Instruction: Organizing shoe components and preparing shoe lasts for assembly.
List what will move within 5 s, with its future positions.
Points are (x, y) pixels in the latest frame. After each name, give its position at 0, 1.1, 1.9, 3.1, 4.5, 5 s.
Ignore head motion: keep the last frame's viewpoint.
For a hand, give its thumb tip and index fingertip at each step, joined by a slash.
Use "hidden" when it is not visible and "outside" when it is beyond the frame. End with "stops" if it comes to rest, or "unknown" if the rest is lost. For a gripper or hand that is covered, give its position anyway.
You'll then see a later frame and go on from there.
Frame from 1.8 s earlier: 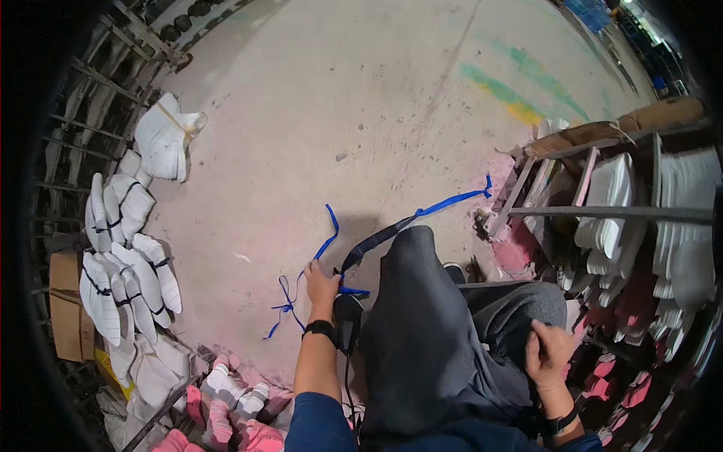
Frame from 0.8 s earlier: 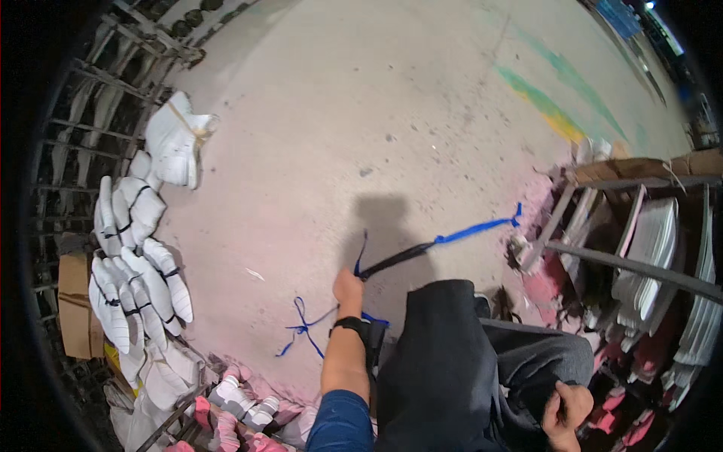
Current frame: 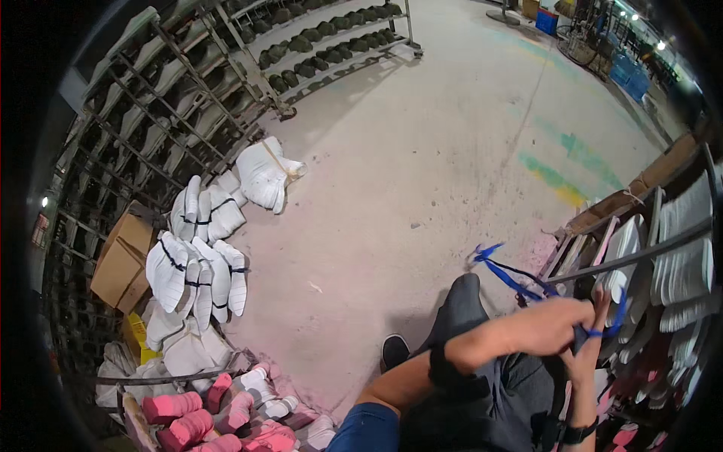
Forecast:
blue and black fabric straps: (548, 294) (574, 341) (517, 359) stops
wheeled metal rack of shoe lasts: (320, 40) (320, 40) (320, 40) (320, 40) outside outside
left hand: (570, 333)/(583, 325) (439, 314)/(440, 299) (459, 315)/(459, 301) (271, 268)/(277, 270) (195, 22)/(198, 26) (199, 17)/(202, 21)
right hand: (562, 332)/(608, 287) (584, 363)/(611, 342) (535, 351)/(554, 326) (510, 190)/(512, 197) outside outside

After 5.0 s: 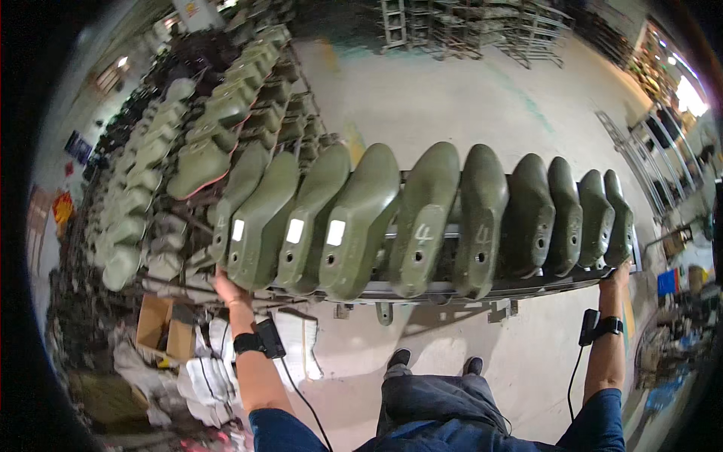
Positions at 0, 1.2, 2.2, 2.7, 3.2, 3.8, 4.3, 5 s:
wheeled metal rack of shoe lasts: (412, 249) (435, 372) (347, 432) (297, 440) (279, 447) outside (276, 433) outside
left hand: (219, 262)/(228, 253) outside outside outside outside outside/(165, 450) unknown
right hand: (630, 258)/(621, 248) (611, 238)/(606, 243) (566, 308)/(556, 309) (522, 403)/(512, 398) (511, 448)/(505, 449) outside outside outside

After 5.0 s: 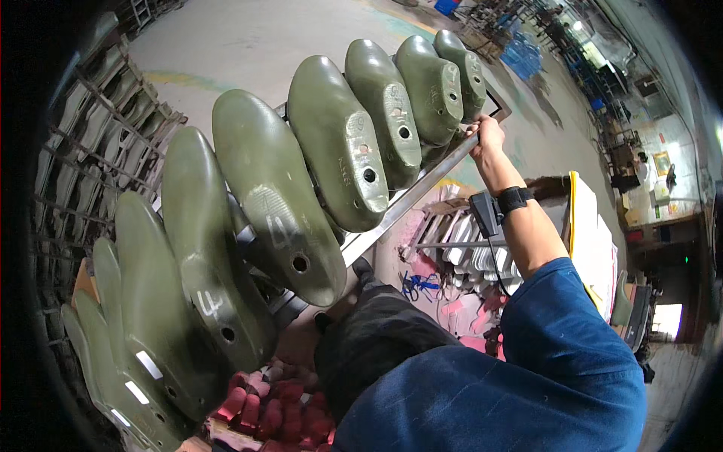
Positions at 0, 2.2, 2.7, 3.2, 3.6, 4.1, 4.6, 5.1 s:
wheeled metal rack of shoe lasts: (288, 220) (371, 190) stops
green shoe last: hidden (324, 320) (304, 308) (288, 332) (288, 332) hidden hidden hidden
green shoe last: hidden hidden hidden hidden (262, 316) (266, 320) (329, 328) (424, 316)
left hand: (101, 329)/(105, 320) (307, 312)/(286, 316) (283, 303)/(263, 303) (291, 335)/(282, 337) (264, 311)/(257, 314) (272, 317)/(260, 318) (344, 320)/(339, 316) (391, 319)/(390, 312)
right hand: (480, 116)/(478, 118) (430, 303)/(429, 302) (437, 300)/(437, 300) (438, 296)/(437, 296) (446, 297)/(447, 297) (438, 299)/(439, 298) (429, 302)/(430, 300) (452, 305)/(446, 295)

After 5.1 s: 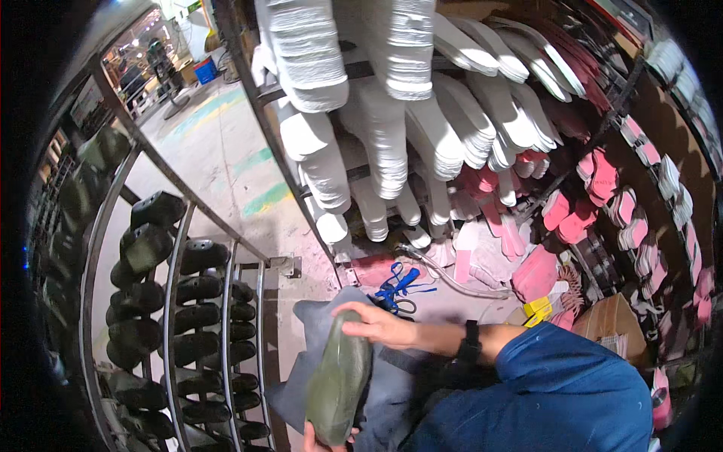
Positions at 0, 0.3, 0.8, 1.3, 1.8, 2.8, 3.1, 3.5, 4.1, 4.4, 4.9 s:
green shoe last: (339, 379) (350, 376) hidden hidden hidden (353, 348) (345, 363) (344, 364) (339, 371) stops
thin stack of white insoles: hidden hidden hidden (448, 207) (449, 208) (304, 346) (257, 369) (178, 363) (114, 279) (119, 268) (120, 269)
left hand: (301, 425)/(304, 411) (302, 411)/(318, 407) (411, 247)/(404, 247) (448, 218)/(428, 207) (446, 220)/(428, 214) (350, 404)/(316, 383) (306, 404)/(276, 400) (226, 401)/(191, 394) (132, 316)/(114, 306) (137, 310)/(118, 301) (139, 312)/(117, 300)
right hand: (344, 328)/(332, 318) (348, 338)/(356, 328) (338, 350)/(343, 336) (363, 337)/(351, 332) (387, 323)/(375, 318) (337, 316)/(343, 307) (338, 311)/(344, 305) (339, 308)/(345, 303) (333, 320)/(339, 315) stops

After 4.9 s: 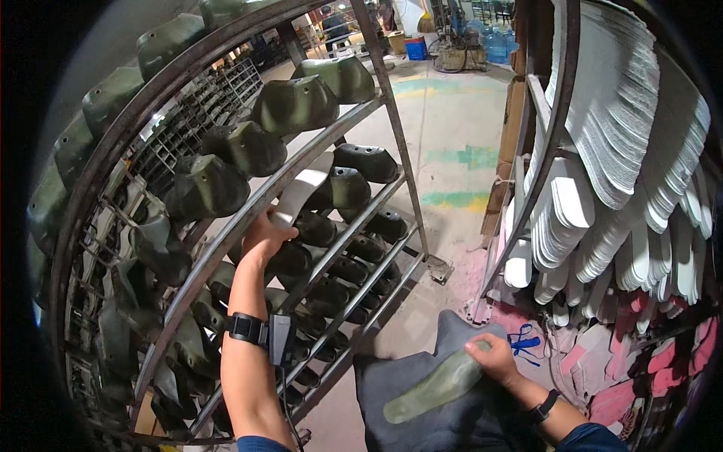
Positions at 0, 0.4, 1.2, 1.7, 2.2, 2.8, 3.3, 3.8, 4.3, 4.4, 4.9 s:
green shoe last: (436, 386) (436, 386) (442, 377) (448, 383) (450, 381) (444, 384) (449, 382) (451, 381) (453, 379) (448, 380) (455, 378)
thin stack of white insoles: (302, 190) (300, 191) (288, 197) stops
yellow pneumatic staple gun: hidden hidden hidden hidden hidden (552, 305) (532, 321) (540, 364) (507, 414) (502, 414) (509, 413)
left hand: (295, 234)/(273, 210) (292, 236)/(267, 211) (410, 419)/(406, 389) (408, 422)/(408, 392) (404, 423)/(409, 392) (403, 423)/(403, 389) (407, 420)/(409, 384) stops
right hand: (468, 347)/(473, 342) (465, 347)/(471, 343) (471, 344)/(475, 345) (492, 362)/(486, 349) (485, 378)/(480, 351) (533, 312)/(539, 312) (527, 321)/(533, 309) (533, 389)/(538, 373) (507, 433)/(506, 399) (502, 435)/(501, 401) (509, 435)/(508, 398)

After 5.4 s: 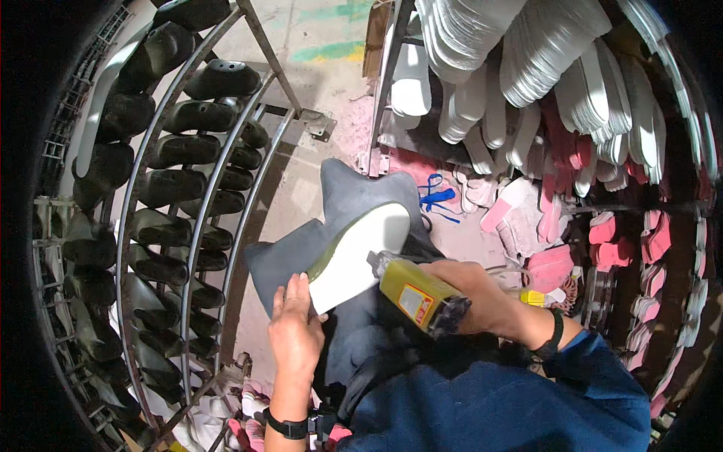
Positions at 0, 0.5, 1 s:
green shoe last: (350, 253) (351, 253) (282, 289)
single white insole: (357, 258) (358, 255) (260, 284)
yellow pneumatic staple gun: (418, 294) (434, 280) (395, 271)
left hand: (315, 317)/(303, 277) (317, 317)/(302, 274) (304, 334)/(286, 309)
right hand: (435, 325)/(417, 273) (440, 304)/(430, 261) (402, 290)/(388, 255)

